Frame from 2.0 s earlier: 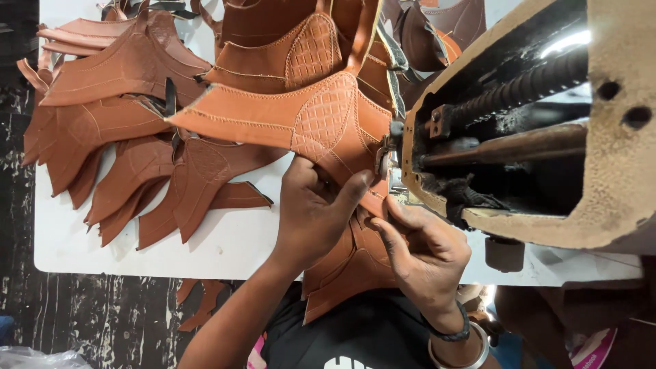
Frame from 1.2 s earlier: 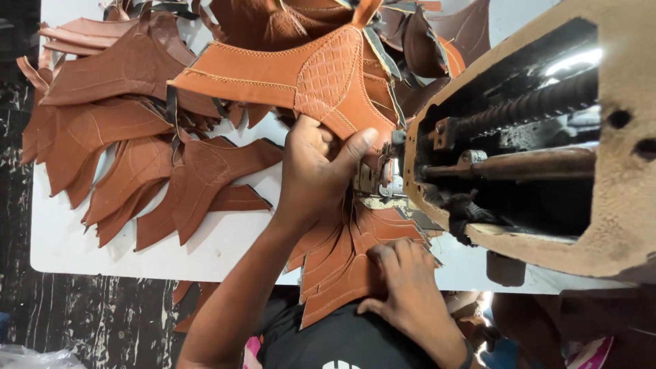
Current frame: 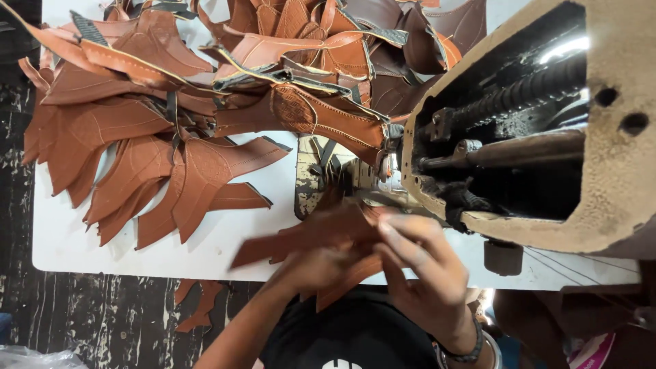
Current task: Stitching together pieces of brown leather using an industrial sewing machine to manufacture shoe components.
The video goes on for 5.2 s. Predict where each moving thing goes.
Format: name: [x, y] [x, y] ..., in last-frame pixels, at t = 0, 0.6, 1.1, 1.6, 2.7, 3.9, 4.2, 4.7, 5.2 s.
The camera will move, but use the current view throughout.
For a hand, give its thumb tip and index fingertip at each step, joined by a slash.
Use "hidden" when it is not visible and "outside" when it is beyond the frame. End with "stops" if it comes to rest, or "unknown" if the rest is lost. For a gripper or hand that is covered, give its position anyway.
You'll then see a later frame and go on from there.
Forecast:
tan leather sandal upper: [338, 228] [320, 128] [319, 123] [321, 96] hidden hidden hidden hidden hidden
tan leather sandal upper: hidden [365, 246] [365, 246] [365, 246] [307, 166] [324, 92] [314, 83] [265, 179] hidden
tan leather sandal upper: hidden hidden hidden hidden [354, 238] [354, 238] [354, 238] [334, 228] [355, 239]
left hand: [381, 260]/[383, 236] [360, 183]/[360, 189] [361, 180]/[367, 178] [362, 147]/[367, 168] [360, 204]/[355, 206] [364, 135]/[374, 138] [351, 125]/[355, 126] [362, 259]/[370, 224] [376, 109]/[364, 73]
right hand: [376, 245]/[381, 224] [378, 230]/[393, 205] [379, 225]/[392, 202] [390, 277]/[400, 229] [385, 244]/[398, 216] [386, 246]/[398, 218] [387, 255]/[400, 243] [411, 262]/[432, 240] [432, 260]/[433, 244]

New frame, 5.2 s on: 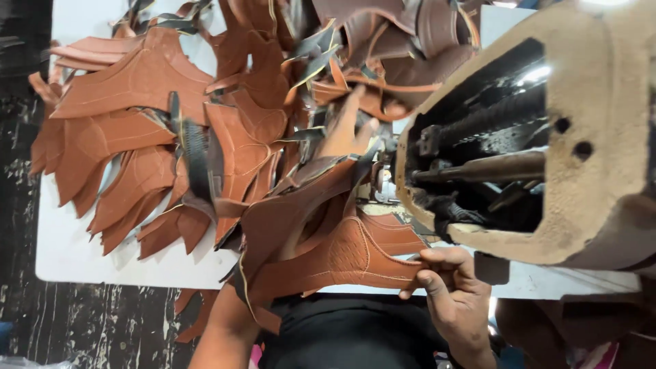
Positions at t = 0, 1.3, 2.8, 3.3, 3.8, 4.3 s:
tan leather sandal upper: [346, 251] [315, 150] [312, 98] stops
tan leather sandal upper: hidden [348, 251] [348, 251] [348, 251] [375, 291] [307, 169]
left hand: [370, 122]/[358, 87] [346, 201]/[335, 190] [347, 196]/[333, 181] [334, 172]/[266, 122] [308, 186]/[256, 147] [349, 221]/[347, 210]
right hand: [423, 272]/[424, 256] [373, 246]/[383, 218] [376, 256]/[390, 222] [391, 260]/[410, 224] [448, 303]/[447, 287] [391, 244]/[400, 222]

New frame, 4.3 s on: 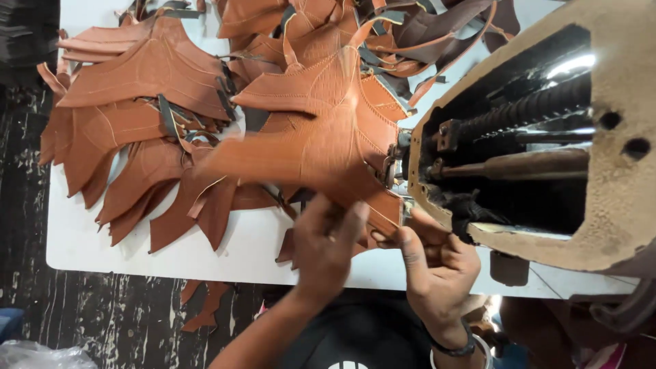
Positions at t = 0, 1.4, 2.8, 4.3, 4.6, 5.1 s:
tan leather sandal upper: [326, 154] [328, 101] [309, 81] hidden hidden hidden
tan leather sandal upper: [377, 226] [377, 226] [320, 135] [333, 101] [333, 101] hidden
tan leather sandal upper: hidden hidden hidden [346, 213] [324, 143] [334, 119]
left hand: [364, 210]/[361, 200] [370, 157]/[360, 160] [369, 187]/[364, 188] [394, 270]/[390, 228] [363, 196]/[355, 183] [370, 182]/[359, 171]
right hand: [406, 235]/[415, 213] [403, 252]/[420, 221] [387, 237]/[396, 215] [408, 253]/[423, 236] [383, 240]/[400, 210] [381, 234]/[395, 209]

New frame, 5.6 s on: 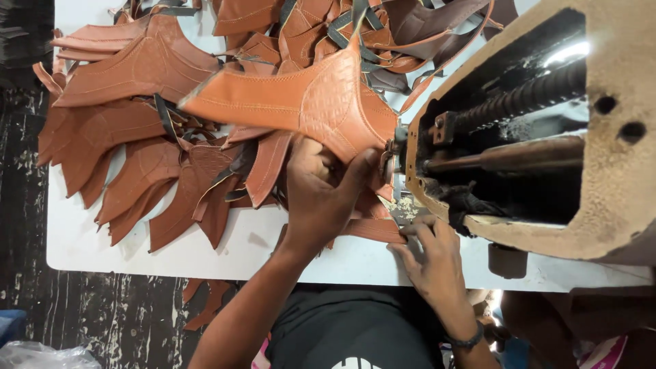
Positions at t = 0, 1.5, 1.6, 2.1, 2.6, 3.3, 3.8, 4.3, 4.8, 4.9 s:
tan leather sandal upper: [330, 94] [327, 77] [327, 77] hidden hidden hidden hidden hidden hidden hidden
tan leather sandal upper: [369, 225] [325, 125] [327, 123] [329, 90] [330, 83] stops
stack of brown leather uppers: [152, 64] [152, 64] [152, 64] [152, 64] [152, 64] [154, 60] [143, 52] [37, 111] [113, 124] [113, 119]
left hand: [373, 153]/[364, 142] [372, 178]/[376, 170] [372, 178]/[376, 168] [375, 145]/[378, 158] [341, 201]/[330, 200] [165, 103]/[98, 9] [156, 88]/[97, 30] [40, 127]/[38, 117] [124, 120]/[43, 25] [127, 114]/[40, 30]
right hand: [388, 247]/[405, 228] [380, 227]/[395, 196] [381, 226]/[395, 196] [400, 215]/[402, 195] [397, 230]/[405, 209] [384, 241]/[391, 227] [386, 240]/[391, 229] stops

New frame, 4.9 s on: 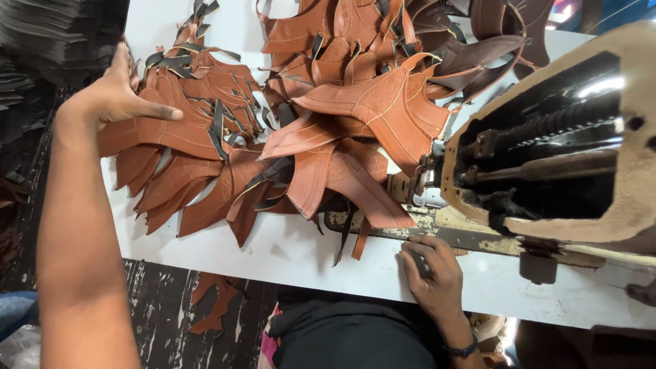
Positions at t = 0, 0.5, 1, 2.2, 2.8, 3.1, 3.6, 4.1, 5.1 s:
stack of brown leather uppers: [164, 121] [182, 113] [180, 126] [110, 146] [381, 293] [369, 288] stops
stack of brown leather uppers: [133, 166] [136, 151] hidden hidden hidden hidden hidden hidden hidden
stack of brown leather uppers: [179, 181] [179, 181] [179, 181] [179, 181] [179, 181] [179, 181] [179, 181] [203, 208] [194, 238]
small stack of brown leather uppers: [236, 187] [236, 187] [236, 187] [236, 187] [236, 187] [256, 217] [228, 207] hidden hidden
left hand: [175, 118]/[113, 42] [189, 104]/[136, 26] [177, 124]/[167, 104] [152, 181]/[126, 161] [370, 308]/[346, 247] [293, 217]/[267, 221] [240, 251]/[198, 208] [224, 216]/[186, 190] [213, 247]/[205, 217]
right hand: [403, 253]/[406, 245] [403, 252]/[405, 244] [401, 253]/[405, 247] [404, 260]/[407, 245] [416, 353]/[418, 258] [399, 340]/[417, 256] [402, 323]/[413, 249] [403, 320]/[416, 248] [404, 314]/[421, 247]

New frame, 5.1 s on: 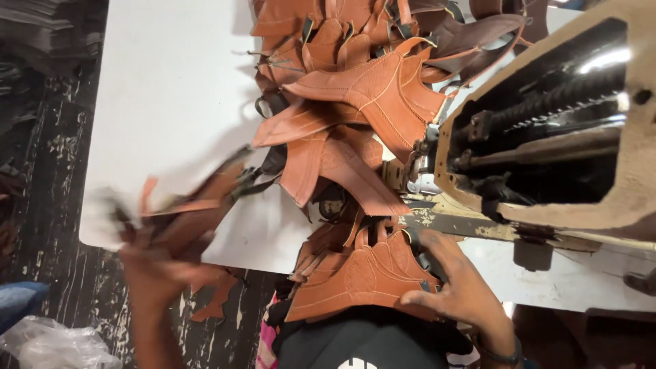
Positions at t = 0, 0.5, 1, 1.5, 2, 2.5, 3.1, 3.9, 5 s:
stack of brown leather uppers: [367, 277] [374, 246] [374, 246] [374, 246] [374, 246] [380, 265] [369, 227] [361, 253] [378, 233]
stack of brown leather uppers: [184, 225] [396, 311] [436, 298] [385, 293] [397, 326] [419, 340] [428, 340] hidden hidden
left hand: [209, 235]/[200, 204] [350, 317]/[379, 276] [412, 317]/[421, 268] [314, 183]/[314, 145] [281, 189]/[290, 175] [362, 319]/[352, 258] [354, 236]/[339, 191] [328, 301]/[329, 245] [355, 278]/[342, 215]
right hand: [402, 300]/[420, 234] [416, 334]/[431, 269] [437, 287]/[431, 265] [439, 305]/[434, 286] [459, 334]/[446, 315] [469, 335]/[458, 323] [474, 345]/[466, 330] [420, 287]/[426, 248] [390, 264]/[420, 210]

